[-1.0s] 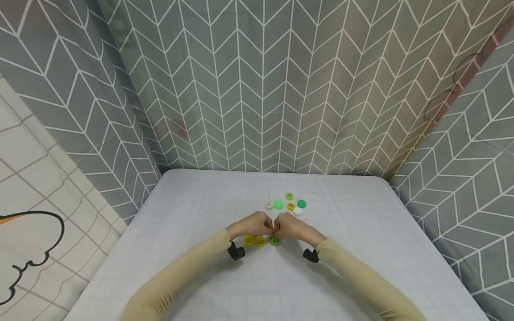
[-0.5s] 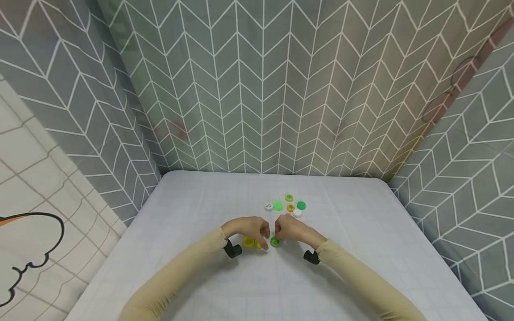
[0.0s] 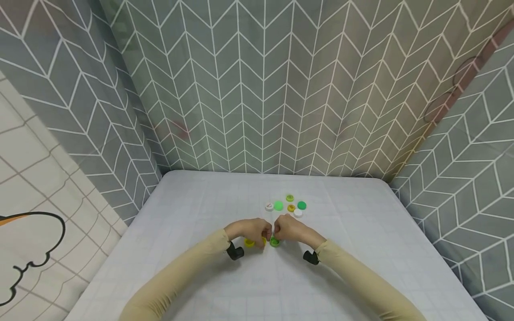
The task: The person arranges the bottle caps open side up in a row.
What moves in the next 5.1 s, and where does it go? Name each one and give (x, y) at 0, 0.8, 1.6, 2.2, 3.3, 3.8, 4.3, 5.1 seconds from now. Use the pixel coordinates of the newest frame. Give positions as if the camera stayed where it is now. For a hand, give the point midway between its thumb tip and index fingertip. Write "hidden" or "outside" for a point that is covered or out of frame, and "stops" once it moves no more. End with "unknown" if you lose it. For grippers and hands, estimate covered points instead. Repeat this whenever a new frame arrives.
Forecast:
white bottle cap: (269, 206) (269, 206) (269, 206) (269, 206) (268, 207) (269, 205) (271, 203) (274, 196)
left hand: (264, 247) (268, 236) (265, 193) (266, 204) (266, 210) (267, 209) (270, 205) (272, 199)
right hand: (276, 240) (272, 229) (272, 197) (268, 204) (267, 209) (267, 208) (271, 205) (274, 200)

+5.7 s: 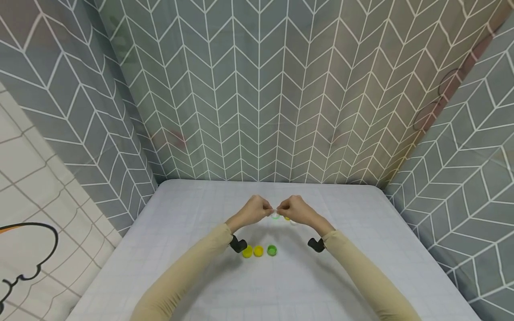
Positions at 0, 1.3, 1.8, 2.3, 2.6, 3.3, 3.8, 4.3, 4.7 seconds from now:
white bottle cap: (275, 215) (285, 244) (285, 250) stops
left hand: (272, 214) (280, 243) (281, 249) (282, 252) (282, 252) (283, 249) (282, 242) (275, 226) (267, 217)
right hand: (276, 214) (288, 242) (288, 249) (289, 251) (288, 251) (285, 251) (284, 244) (285, 229) (286, 217)

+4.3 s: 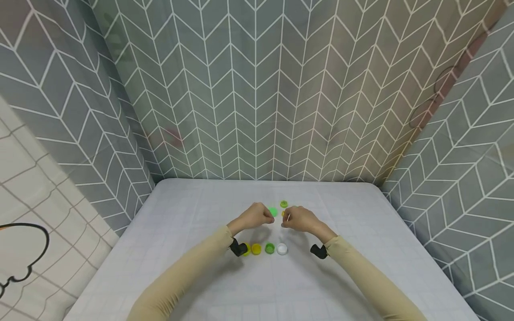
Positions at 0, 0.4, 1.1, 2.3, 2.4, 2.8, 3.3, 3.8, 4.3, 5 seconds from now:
bright green bottle cap: (273, 211) (273, 211) (273, 211) (273, 211) (273, 211) (273, 211) (274, 204) (276, 201) (277, 198) (284, 214)
left hand: (272, 224) (265, 215) (267, 206) (270, 214) (270, 215) (271, 214) (273, 207) (275, 203) (275, 200) (279, 213)
right hand: (282, 227) (284, 215) (278, 208) (273, 215) (272, 215) (273, 215) (274, 207) (275, 205) (276, 200) (286, 212)

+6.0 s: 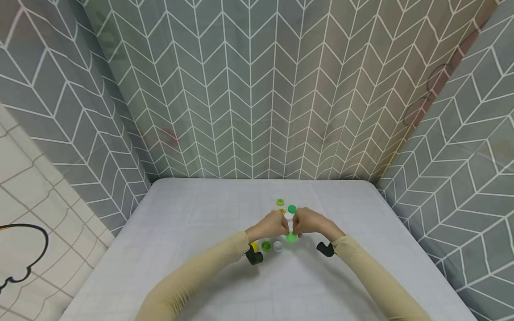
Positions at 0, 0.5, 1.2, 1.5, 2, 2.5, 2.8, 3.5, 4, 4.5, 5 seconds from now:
left hand: (287, 236) (287, 242) (288, 244) (289, 245) (290, 244) (289, 232) (284, 218) (275, 200) (272, 201) (275, 202) (277, 203)
right hand: (293, 236) (294, 242) (295, 245) (294, 245) (294, 244) (291, 233) (288, 217) (283, 197) (281, 200) (280, 201) (279, 204)

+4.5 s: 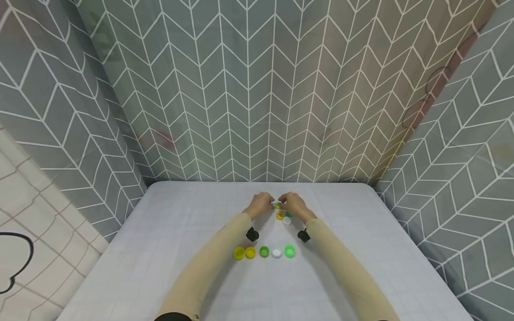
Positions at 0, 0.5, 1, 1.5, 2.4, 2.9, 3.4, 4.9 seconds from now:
lime yellow-green bottle cap: (278, 206) (277, 205) (277, 206) (280, 201) (291, 201) (294, 206) (297, 210) (303, 240)
left hand: (273, 206) (275, 207) (275, 207) (279, 204) (290, 205) (294, 210) (296, 215) (300, 239)
right hand: (278, 205) (277, 208) (277, 209) (280, 203) (290, 203) (294, 208) (298, 213) (305, 239)

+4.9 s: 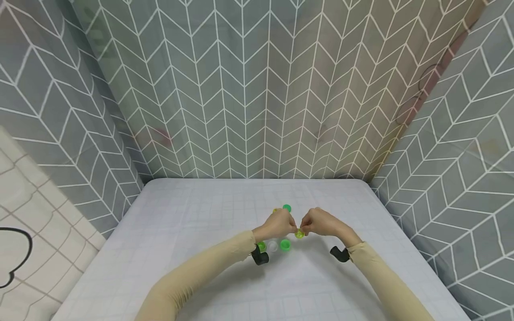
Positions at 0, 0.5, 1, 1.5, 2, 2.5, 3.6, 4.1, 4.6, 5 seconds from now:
lime yellow-green bottle cap: (299, 234) (298, 240) (299, 245) stops
left hand: (296, 233) (294, 240) (295, 245) (296, 245) (296, 245) (294, 241) (279, 208) (273, 204) (273, 212) (274, 215)
right hand: (301, 234) (299, 240) (301, 243) (301, 243) (299, 242) (297, 237) (287, 208) (279, 207) (275, 212) (275, 214)

